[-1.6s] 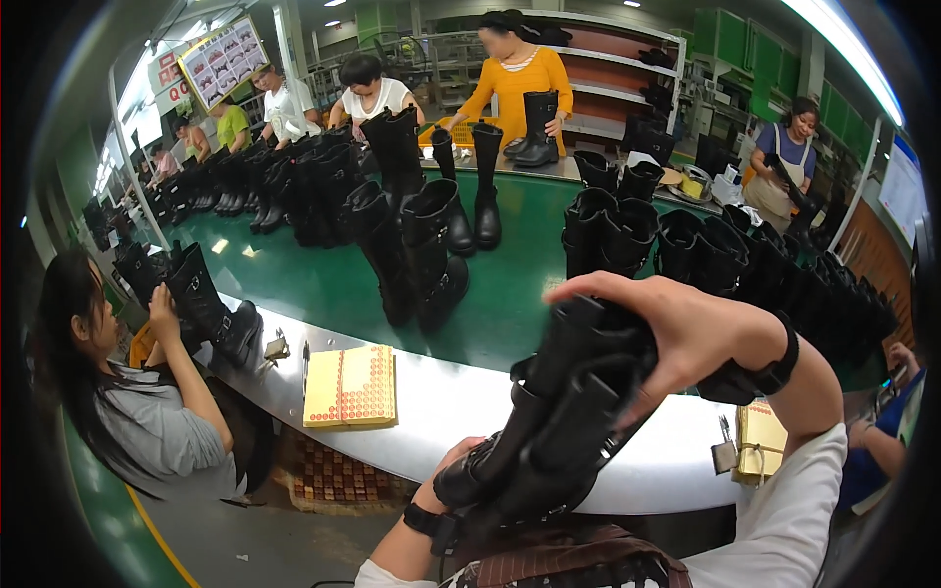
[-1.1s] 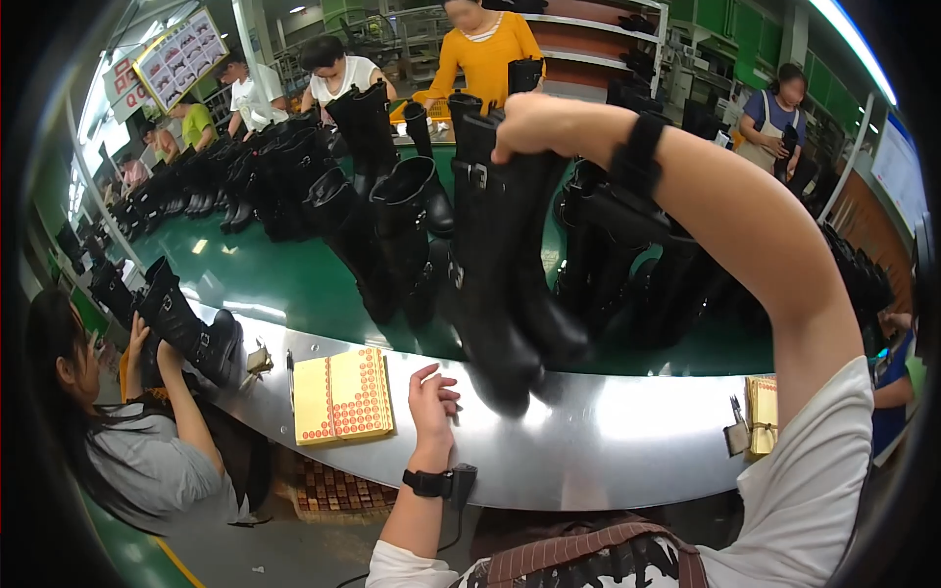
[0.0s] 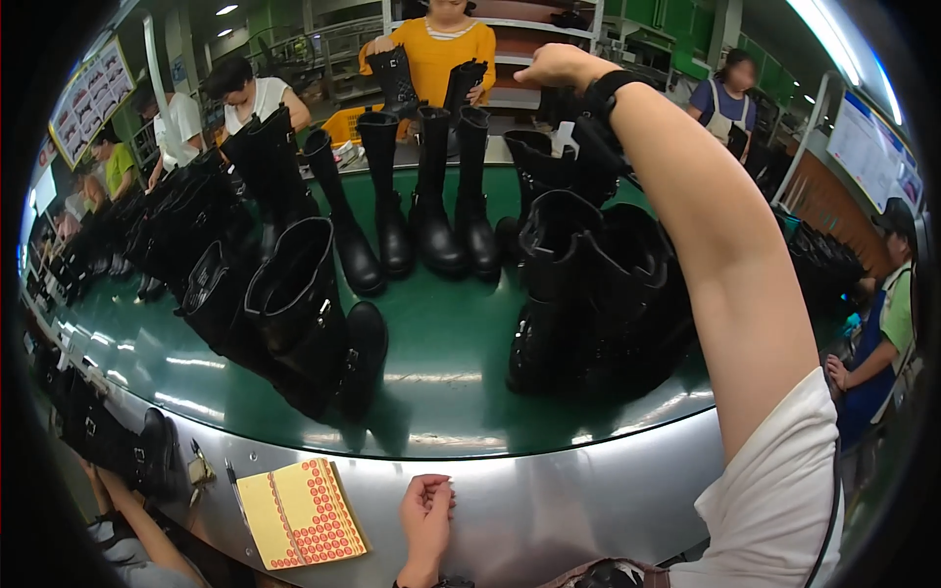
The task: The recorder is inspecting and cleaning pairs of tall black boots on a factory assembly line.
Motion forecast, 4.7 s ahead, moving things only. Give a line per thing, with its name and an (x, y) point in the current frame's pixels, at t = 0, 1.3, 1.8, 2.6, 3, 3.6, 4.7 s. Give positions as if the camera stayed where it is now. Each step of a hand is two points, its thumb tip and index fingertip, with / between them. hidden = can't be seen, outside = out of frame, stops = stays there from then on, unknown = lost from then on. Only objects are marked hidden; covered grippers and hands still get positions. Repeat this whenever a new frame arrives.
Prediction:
tall black quilted boot: hidden hidden (672, 447) (730, 528) (706, 552) outside (591, 539)
left hand: (448, 484)/(448, 480) (512, 496)/(512, 485) (679, 505)/(645, 488) (693, 577)/outside outside outside (571, 551)/(537, 531)

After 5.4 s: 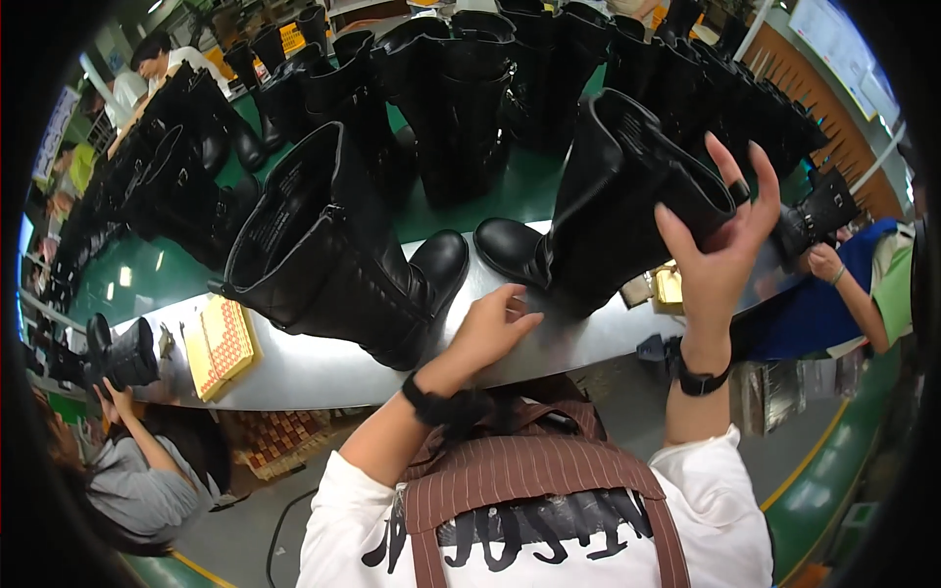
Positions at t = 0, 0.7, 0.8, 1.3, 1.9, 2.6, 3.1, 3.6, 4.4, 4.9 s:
tall black quilted boot: (346, 257) (346, 257) (346, 257) (346, 257) (361, 281) (354, 294) (480, 356) (511, 181) (400, 165) (407, 173)
tall black quilted boot: (617, 206) (636, 196) (647, 197) (603, 207) (595, 257) (627, 262) (583, 357) (667, 208) (528, 147) (530, 159)
left hand: (539, 317)/(522, 294) (598, 246)/(595, 303) (618, 239)/(618, 297) (415, 367)/(385, 330) (422, 323)/(440, 294) (439, 338)/(441, 303) (415, 277)/(433, 262) (420, 270)/(462, 258) (369, 296)/(415, 267) (386, 300)/(410, 270)
right hand: (662, 223)/(744, 156) (570, 304)/(581, 264) (568, 304)/(578, 263) (559, 321)/(559, 273) (547, 313)/(525, 291) (544, 326)/(526, 291) (553, 257)/(534, 235) (596, 269)/(560, 262) (607, 251)/(554, 241) (596, 267)/(553, 250)

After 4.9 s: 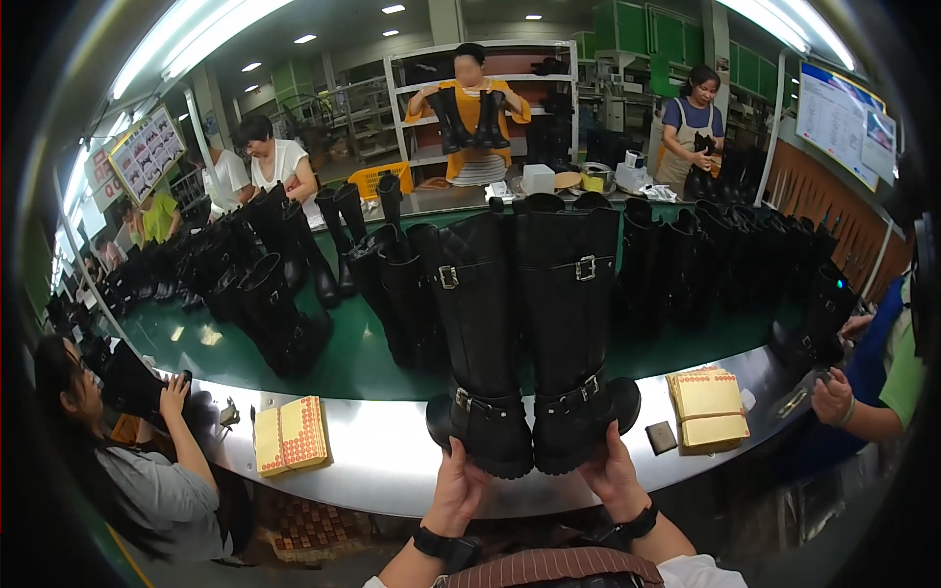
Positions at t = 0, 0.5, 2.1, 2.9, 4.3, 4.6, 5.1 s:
tall black quilted boot: (478, 345) (517, 377) (433, 206) (418, 217) stops
tall black quilted boot: (570, 338) (601, 401) (454, 213) stops
pair of tall black quilted boots: (478, 288) (478, 288) (478, 288) (478, 288) (478, 288) (478, 288) (463, 276)
left hand: (449, 437)/(470, 418) (484, 433)/(513, 421) (417, 417)/(430, 416) (412, 404)/(427, 404) (424, 401)/(436, 400) (453, 348)/(433, 323) (452, 332)/(440, 327)
right hand: (618, 421)/(586, 409) (629, 414)/(687, 280) (440, 198)/(439, 180) (558, 265)/(549, 227) (513, 279)/(499, 226) (510, 369)/(527, 328) (457, 331)/(485, 304)

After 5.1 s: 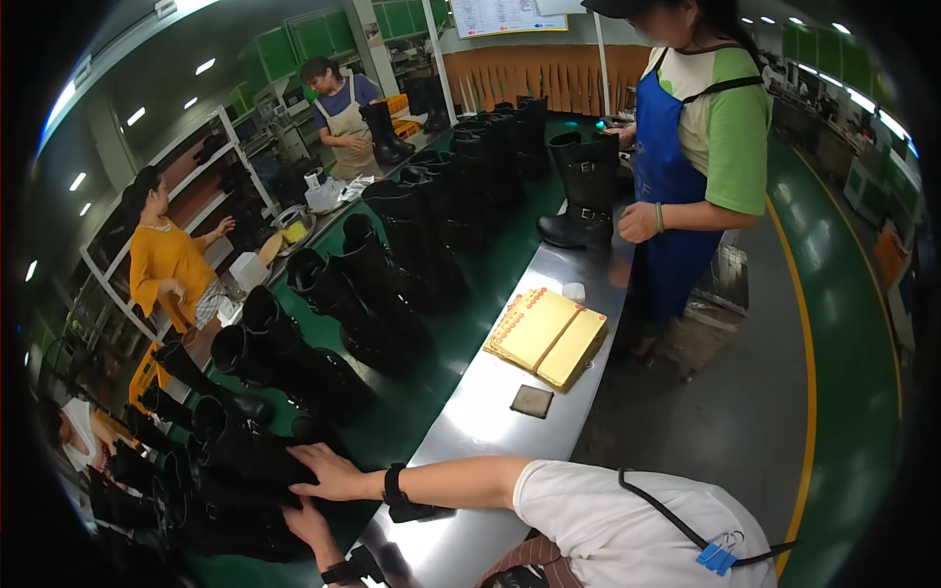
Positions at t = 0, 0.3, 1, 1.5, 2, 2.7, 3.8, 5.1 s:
pair of tall black quilted boots: (221, 514) (262, 531) (419, 426) (494, 223) (569, 218) (585, 230) (585, 230) hidden
pair of tall black quilted boots: (250, 448) (280, 479) (560, 228) (574, 194) (583, 163) hidden hidden hidden
tall black quilted boot: (272, 375) (272, 375) (272, 375) (272, 375) (272, 375) (272, 375) (315, 496) (340, 512)
tall black quilted boot: (309, 353) (309, 353) (309, 353) (309, 353) (309, 353) (309, 353) (351, 469) (357, 512)
left hand: (298, 487)/(287, 489) (320, 506)/(320, 506) (436, 467)/(421, 457) (525, 303)/(506, 302) (590, 295)/(551, 253) (469, 448)/(461, 437) (382, 559)/(320, 562) (426, 523)/(315, 545)
right hand: (296, 491)/(291, 445) (323, 496)/(314, 464) (583, 232)/(565, 246) (599, 227)/(591, 231) (607, 236)/(603, 231) (596, 278)/(598, 273) (272, 470)/(267, 429) (512, 343)/(497, 314)

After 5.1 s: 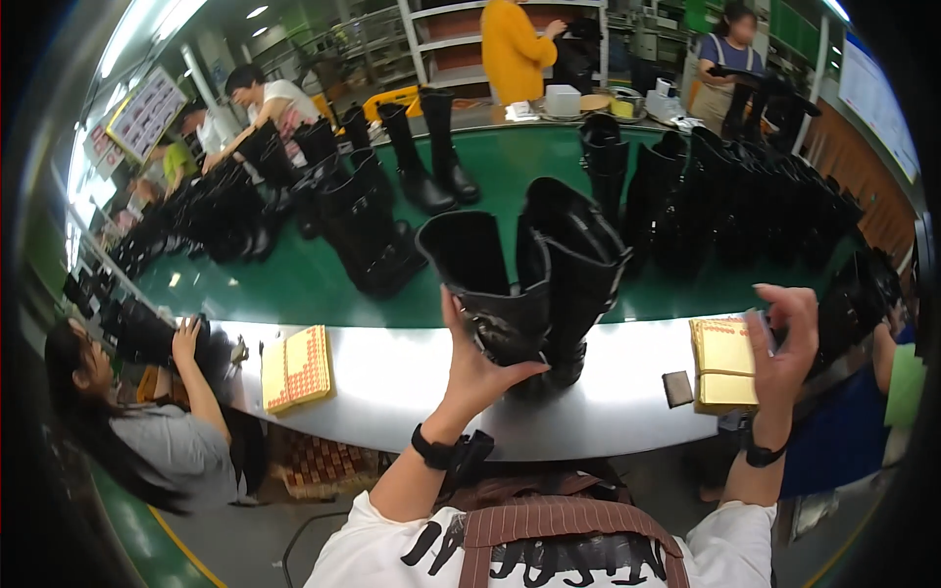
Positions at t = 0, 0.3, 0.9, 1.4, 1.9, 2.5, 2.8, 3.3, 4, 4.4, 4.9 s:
tall black quilted boot: (493, 294) (496, 296) (501, 312) (502, 323) (469, 312) (395, 348) (422, 355) (417, 330) (421, 328) (412, 314) (421, 316)
tall black quilted boot: (570, 279) (570, 279) (570, 279) (570, 279) (570, 279) (626, 320) (644, 336) (653, 299) stops
left hand: (537, 368)/(446, 292) (543, 354)/(454, 288) (509, 373)/(487, 285) (503, 400)/(496, 314) (482, 385)/(473, 334) (478, 386)/(471, 365) (493, 384)/(500, 364) (475, 394)/(466, 374) (480, 405)/(470, 384) (467, 395)/(456, 368) (482, 407)/(464, 374)
right hand: (755, 315)/(771, 284) (519, 291)/(531, 266) (517, 231)/(515, 192) (475, 183)/(503, 211) (622, 337)/(638, 263) (578, 371)/(578, 349) (593, 374)/(594, 351) (601, 426)/(620, 417) (487, 388)/(493, 406) (450, 313)/(450, 344) (467, 323)/(462, 355)

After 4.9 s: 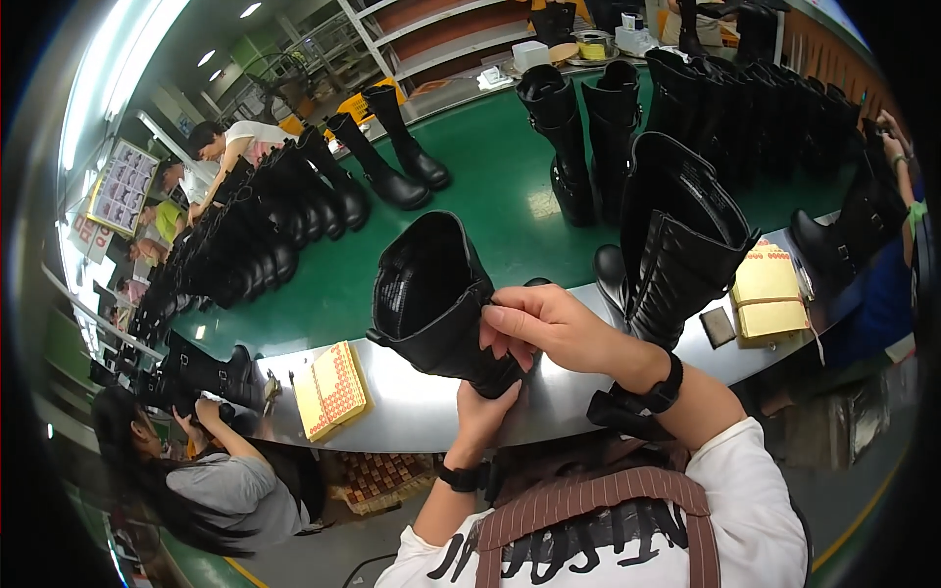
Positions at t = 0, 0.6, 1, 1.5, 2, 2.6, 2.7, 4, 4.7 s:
tall black quilted boot: (441, 309) (456, 296) (447, 306) (387, 313) (373, 350) (387, 399) (388, 401) (391, 332) (399, 336)
left hand: (522, 387)/(498, 356) (467, 305)/(456, 268) (525, 388)/(472, 350) (507, 370)/(471, 346) (504, 384)/(472, 361) (506, 388)/(483, 364) (504, 386)/(481, 364) (469, 379)/(427, 368) (479, 390)/(475, 381)
right hand: (485, 312)/(489, 346) (486, 323)/(489, 350) (487, 322)/(500, 352) (561, 255)/(572, 215) (510, 314)/(521, 249) (488, 306)/(498, 252) (487, 307)/(497, 254) outside (656, 351)/(698, 284)

